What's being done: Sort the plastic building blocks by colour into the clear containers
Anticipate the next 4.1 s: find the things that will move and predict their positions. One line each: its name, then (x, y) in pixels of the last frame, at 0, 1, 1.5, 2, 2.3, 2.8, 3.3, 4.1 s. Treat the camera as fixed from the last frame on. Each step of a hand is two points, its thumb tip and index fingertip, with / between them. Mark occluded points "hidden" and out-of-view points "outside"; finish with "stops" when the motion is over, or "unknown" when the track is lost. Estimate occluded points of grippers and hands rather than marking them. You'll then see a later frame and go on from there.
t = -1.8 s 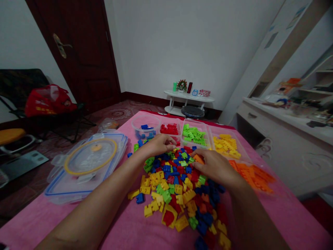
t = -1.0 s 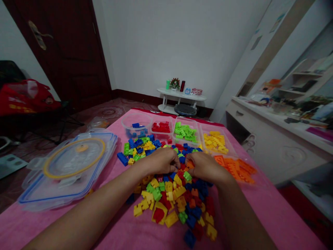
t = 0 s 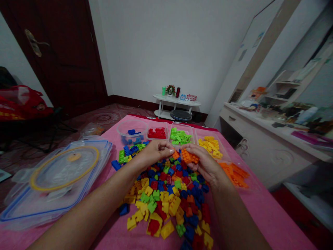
left hand: (177, 152)/(174, 154) (176, 162)/(180, 160) (170, 167)/(172, 168) (166, 172)/(170, 167) (156, 164)/(160, 157) (157, 173)/(162, 175) (165, 151)/(167, 148) (165, 168)/(166, 163)
right hand: (185, 149)/(182, 149) (199, 161)/(196, 154) (186, 168)/(183, 163) (186, 174)/(182, 168) (184, 173)/(180, 170) (177, 167)/(176, 167) (177, 169)/(176, 169) (174, 168)/(169, 169)

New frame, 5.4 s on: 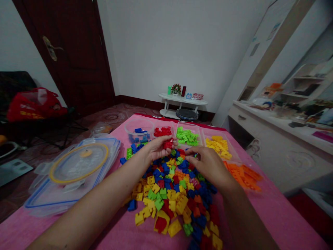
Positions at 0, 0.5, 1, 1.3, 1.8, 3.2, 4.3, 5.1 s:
bunch of orange blocks: hidden hidden (184, 177) (190, 169) (193, 162) hidden hidden hidden
left hand: (172, 138)/(175, 139) (176, 130)/(177, 130) (175, 164)/(175, 163) (177, 167)/(175, 165) (176, 166)/(178, 166) (175, 153)/(176, 152) (184, 150)/(191, 145) (192, 180)/(196, 181)
right hand: (188, 156)/(185, 154) (187, 174)/(180, 172) (188, 182)/(186, 175) (190, 173)/(185, 164) (191, 166)/(187, 156) (187, 161)/(183, 159) (184, 148)/(184, 145) (214, 153)/(213, 149)

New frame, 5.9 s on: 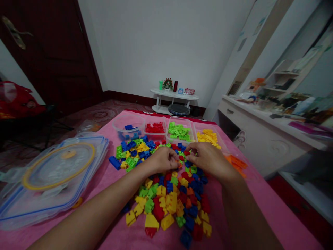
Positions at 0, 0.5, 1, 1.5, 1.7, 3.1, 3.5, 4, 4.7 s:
small orange block: (180, 167) (179, 148) hidden hidden hidden hidden hidden hidden hidden
left hand: (178, 165)/(179, 164) (178, 148)/(178, 144) (177, 148)/(176, 147) (161, 131)/(161, 131) (153, 124)/(153, 124) (132, 114)/(135, 114) (134, 140)/(136, 138) (139, 148)/(138, 145) (141, 142)/(144, 140)
right hand: (189, 156)/(186, 151) (176, 152)/(171, 143) (215, 153)/(214, 147) (133, 224)/(124, 201) (125, 230)/(114, 211) (132, 161)/(138, 158) (163, 158)/(169, 163) (178, 162)/(176, 158) (181, 162)/(179, 159)

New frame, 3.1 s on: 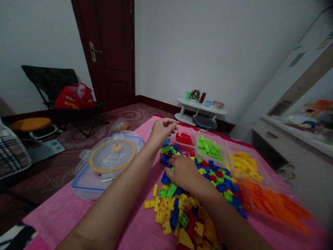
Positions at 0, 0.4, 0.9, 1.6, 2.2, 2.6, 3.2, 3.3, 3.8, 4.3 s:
bunch of green blocks: hidden hidden (172, 150) (175, 146) (204, 156) (205, 159) hidden hidden hidden hidden
left hand: (176, 124)/(178, 124) (168, 148)/(169, 145) (171, 156)/(168, 153) (174, 151)/(177, 149) (203, 150)/(208, 157) (205, 157)/(207, 158) (222, 140)/(222, 136) (216, 148)/(216, 148) (183, 176)/(189, 171) (202, 160)/(205, 159)
right hand: (168, 168)/(171, 167) (198, 174)/(203, 181) (214, 183)/(211, 177) (217, 184)/(213, 180) (212, 166)/(210, 162) (234, 159)/(229, 160) (243, 160)/(237, 161) (230, 164)/(226, 163) (215, 177)/(207, 170) (227, 196)/(216, 190)

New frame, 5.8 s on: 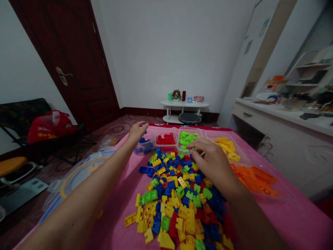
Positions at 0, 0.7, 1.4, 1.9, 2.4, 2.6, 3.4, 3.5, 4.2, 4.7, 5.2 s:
handful of small blue blocks: hidden hidden hidden hidden hidden hidden (171, 165) (172, 165) (146, 139) hidden hidden
long green block: (149, 197) (149, 197) (149, 197) (149, 197) (149, 197) (149, 197) (149, 197) (149, 197) (149, 197) (149, 197) (165, 177)
left hand: (148, 124)/(148, 122) (163, 156)/(163, 149) (165, 154)/(165, 153) (174, 156)/(165, 167) (177, 164)/(166, 170) (177, 158)/(170, 166) (174, 149)/(181, 160) (175, 150)/(182, 161) (152, 138)/(152, 135) (144, 147)/(145, 148) (153, 151)/(158, 151)
right hand: (193, 149)/(185, 148) (200, 166)/(194, 154) (190, 165)/(189, 160) (182, 162)/(177, 150) (182, 167)/(178, 159) (181, 166)/(178, 159) (176, 164)/(174, 152) (175, 163)/(172, 149) (161, 183)/(154, 179) (146, 203)/(140, 184) unknown

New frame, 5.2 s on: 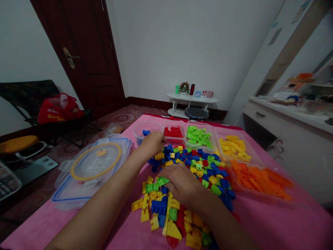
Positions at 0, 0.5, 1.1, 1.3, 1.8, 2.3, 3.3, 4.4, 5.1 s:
long green block: (173, 169) (190, 154) (201, 161) (202, 154) (193, 150) (197, 161) (190, 153) hidden hidden
small green block: hidden hidden hidden hidden (184, 136) (182, 133) (188, 149) hidden hidden
left hand: (162, 143)/(166, 143) (162, 152)/(166, 150) (173, 145)/(174, 145) (177, 146)/(178, 145) (186, 142)/(183, 137) (184, 137)/(180, 133) (186, 140)/(182, 142) (161, 121)/(161, 125) (165, 126)/(166, 129)

